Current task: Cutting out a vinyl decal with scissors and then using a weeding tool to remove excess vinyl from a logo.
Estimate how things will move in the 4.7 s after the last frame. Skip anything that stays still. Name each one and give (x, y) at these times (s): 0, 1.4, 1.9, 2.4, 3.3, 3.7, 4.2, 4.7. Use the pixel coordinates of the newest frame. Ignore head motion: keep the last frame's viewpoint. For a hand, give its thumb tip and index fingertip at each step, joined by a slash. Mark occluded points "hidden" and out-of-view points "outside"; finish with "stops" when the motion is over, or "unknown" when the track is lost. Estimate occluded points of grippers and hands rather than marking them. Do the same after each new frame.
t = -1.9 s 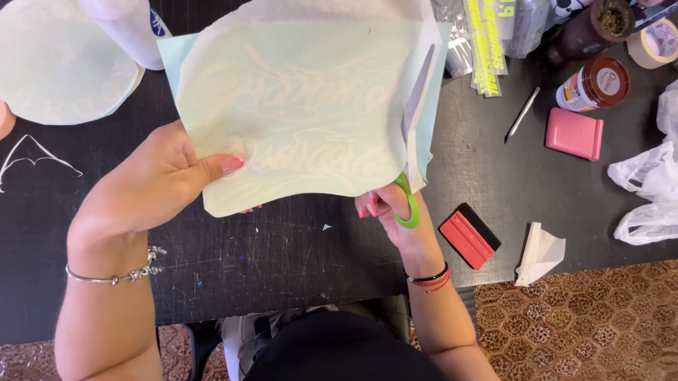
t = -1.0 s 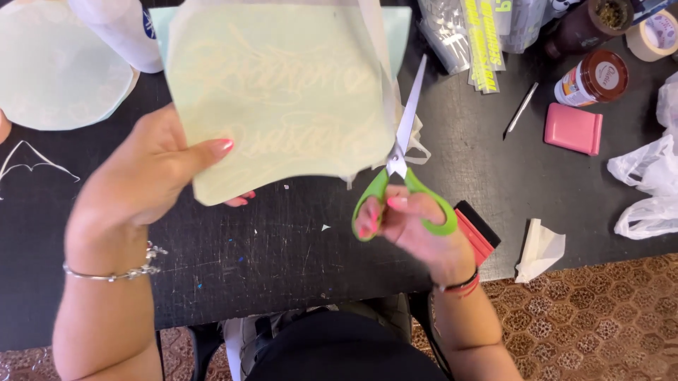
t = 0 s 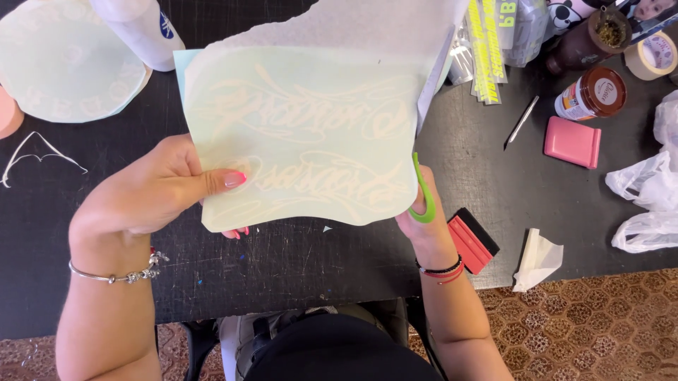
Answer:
green-handled scissors: (420, 175) (398, 168) (397, 182) (386, 187) (408, 217) (402, 200) (394, 179) (407, 168)
pale green vinyl decal sheet: (302, 135) (274, 78) (285, 83) (297, 99) (325, 124) (342, 135) (307, 113) (334, 133)
left hand: (243, 177)/(163, 193) (300, 141)/(288, 92) (278, 137)/(285, 90) (286, 158)/(299, 122) (313, 194)/(325, 170) (338, 206)/(351, 183) (248, 148)/(267, 101) (282, 172)/(306, 147)
right hand: (408, 185)/(376, 154) (390, 188)/(383, 213) (383, 209)/(412, 233) (366, 207)/(378, 228) (361, 205)/(368, 217) (344, 189)/(359, 210) (369, 196)/(393, 223) (378, 184)/(387, 204)

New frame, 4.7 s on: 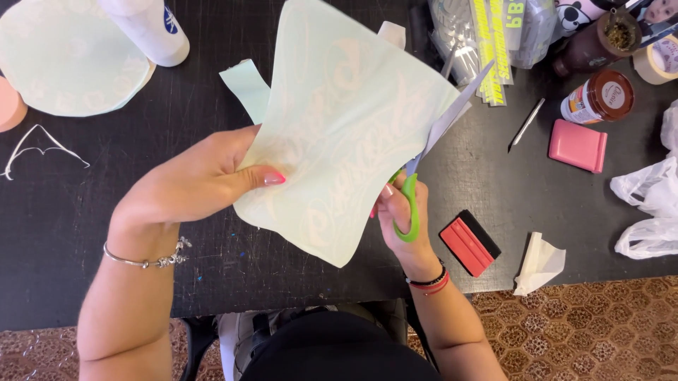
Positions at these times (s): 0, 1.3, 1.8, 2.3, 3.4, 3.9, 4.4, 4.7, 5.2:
green-handled scissors: (411, 169) (395, 186) (375, 180) (382, 152) (389, 149) (373, 154) (379, 158) (382, 154) (387, 154)
pale green vinyl decal sheet: (339, 132) (261, 59) (287, 5) (290, 15) (358, 19) (339, 13) (376, 43) (374, 44) (387, 77)
left hand: (286, 171)/(310, 146) outside (344, 80)/(338, 63) (347, 101)/(345, 81) (344, 88)/(340, 89) (318, 87)/(314, 97) (334, 118)/(329, 119) (341, 117)/(334, 122) (350, 138)/(343, 143)
right hand: (382, 185)/(390, 205) (372, 204)/(398, 232) (348, 193)/(360, 223) (359, 168)/(353, 195) (367, 168)/(359, 189) (350, 177)/(364, 199) (353, 173)/(363, 190) (358, 171)/(367, 191) (360, 164)/(368, 180)

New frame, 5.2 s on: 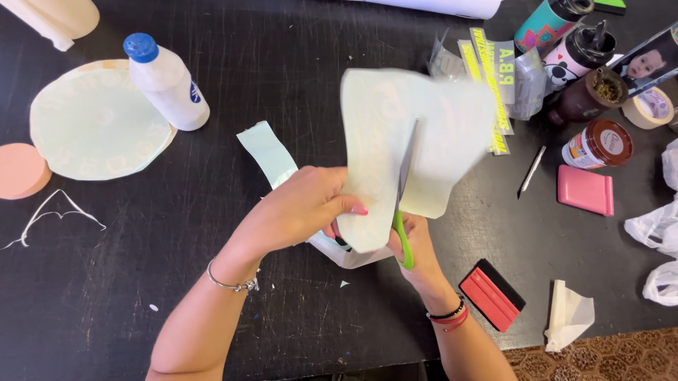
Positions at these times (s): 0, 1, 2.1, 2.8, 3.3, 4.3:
green-handled scissors: (398, 212) (398, 218) (407, 212) (400, 208) (398, 233) (546, 255)
pale green vinyl decal sheet: (397, 143) (392, 170) (374, 202) (296, 209) (69, 171) (110, 179)
pale green vinyl decal strip: hidden hidden (411, 176) (411, 176) (411, 176) (359, 87)
left hand: (364, 202)/(356, 205) (376, 173)/(359, 183) (382, 179)/(367, 171) (311, 176)/(283, 199) outside/(2, 155) (328, 105)/(284, 152)
right hand: (372, 223)/(380, 238) (376, 241)/(369, 239) (379, 222)/(385, 250) (374, 228)/(392, 253) (370, 242)/(378, 231) (556, 312)/(474, 290)

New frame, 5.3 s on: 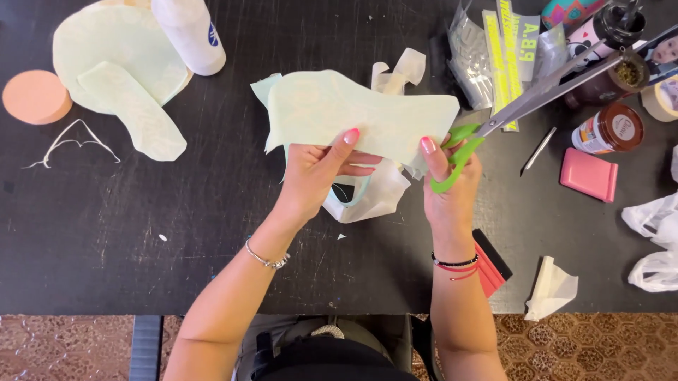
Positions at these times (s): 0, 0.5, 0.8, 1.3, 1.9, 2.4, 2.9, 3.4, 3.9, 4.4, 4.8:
green-handled scissors: (482, 131) (503, 158) (354, 220) (365, 192) (360, 208) (375, 203) (383, 212) (383, 213) (450, 187) (466, 90) (510, 61)
pale green vinyl decal strip: (358, 116) (334, 99) (298, 104) (319, 187) (292, 161) (293, 172) (283, 163) (306, 170) (288, 126) (383, 111) (419, 67)
left hand: (356, 135)/(366, 139) (326, 117)/(342, 121) (303, 121)/(333, 131) (344, 215)/(346, 189) (285, 184)/(283, 162) (279, 185)/(305, 191) (267, 180)/(294, 192) (306, 179)/(325, 190) (289, 138)/(295, 109) (363, 131)/(345, 103) outside
right hand: (426, 145)/(433, 133) (449, 138)/(458, 147) (343, 237)/(341, 252) (346, 205)/(338, 227) (337, 219)/(338, 250) (356, 224)/(346, 245) (361, 232)/(368, 257) (358, 221)/(364, 254) (485, 178)/(427, 185) (404, 119)/(421, 130) (443, 71)/(460, 85)

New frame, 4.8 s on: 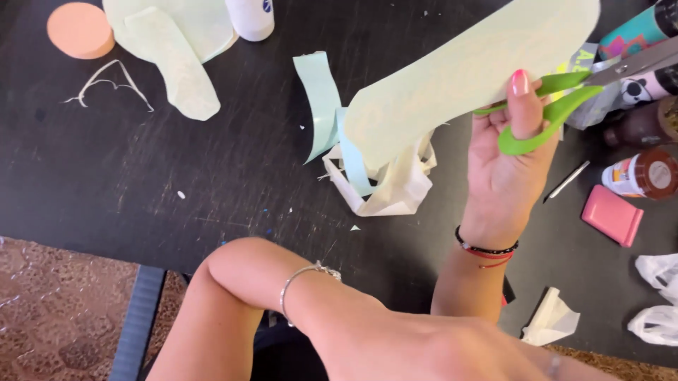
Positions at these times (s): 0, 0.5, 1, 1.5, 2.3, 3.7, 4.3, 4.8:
green-handled scissors: (588, 80) (603, 86) (623, 94) (449, 70) (465, 66) (389, 174) (383, 183) (390, 190)
pale green vinyl decal strip: (466, 74) (474, 79) (478, 97) (318, 8) (341, 37) (333, 74) (324, 95) (348, 127)
left hand: (455, 373)/outside (525, 379)/outside (490, 146)/(500, 106) outside/(403, 15) (411, 4)/(427, 27) (339, 89)/(338, 112) (329, 115)/(327, 136) (347, 143)/(348, 164)
right hand: (513, 79)/(527, 96) (531, 87)/(529, 72) (565, 74)/(518, 52) (416, 96)/(411, 120) (427, 88)/(423, 111) (375, 195)/(385, 223) (373, 207)/(389, 228) (368, 206)/(374, 227)

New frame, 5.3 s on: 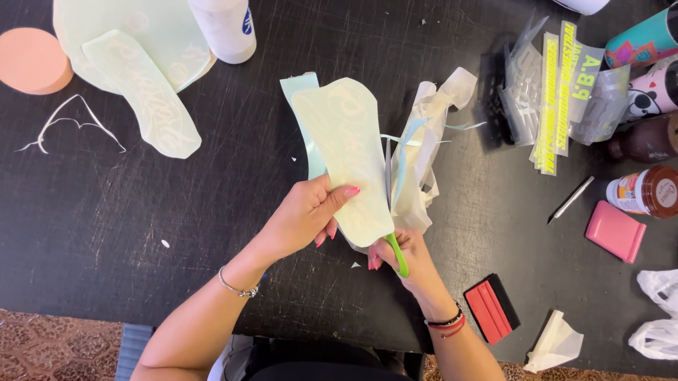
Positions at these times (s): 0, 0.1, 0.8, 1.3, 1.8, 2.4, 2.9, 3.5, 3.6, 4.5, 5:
green-handled scissors: (392, 231) (393, 229) (401, 223) (403, 239) (422, 210) (457, 197) (498, 184) (439, 256) (464, 257) (442, 258) (442, 258)
pale green vinyl decal strip: (347, 159) (347, 160) (371, 199) (376, 203) (351, 183) (153, 83) stops
bunch of white and pale blue offcuts: (409, 169) (409, 169) (409, 169) (409, 169) (409, 169) (409, 169) (409, 169) (413, 181) (424, 158) (389, 187) (424, 201)
thin pale blue vinyl sliver: hidden hidden hidden hidden hidden hidden (525, 173) (525, 173) (525, 173) (525, 173) (446, 169)
left hand: (349, 189)/(346, 210) (349, 189)/(347, 211) (360, 226)/(348, 246) (364, 230)/(358, 247) (333, 221)/(318, 234) (219, 152)/(235, 165) (353, 212)/(352, 148) (384, 215)/(386, 180) (385, 190)/(384, 186) (340, 171)/(321, 148) (373, 183)/(355, 162)
right hand: (369, 241)/(374, 259) (371, 243)/(380, 262) (373, 240)/(373, 243) (370, 235)/(372, 252) (399, 227)/(402, 244) (436, 197)/(433, 224) (467, 194)/(466, 213) (430, 283)/(434, 292) (448, 287)/(449, 293) (455, 225)/(458, 235) (425, 167)/(433, 160)

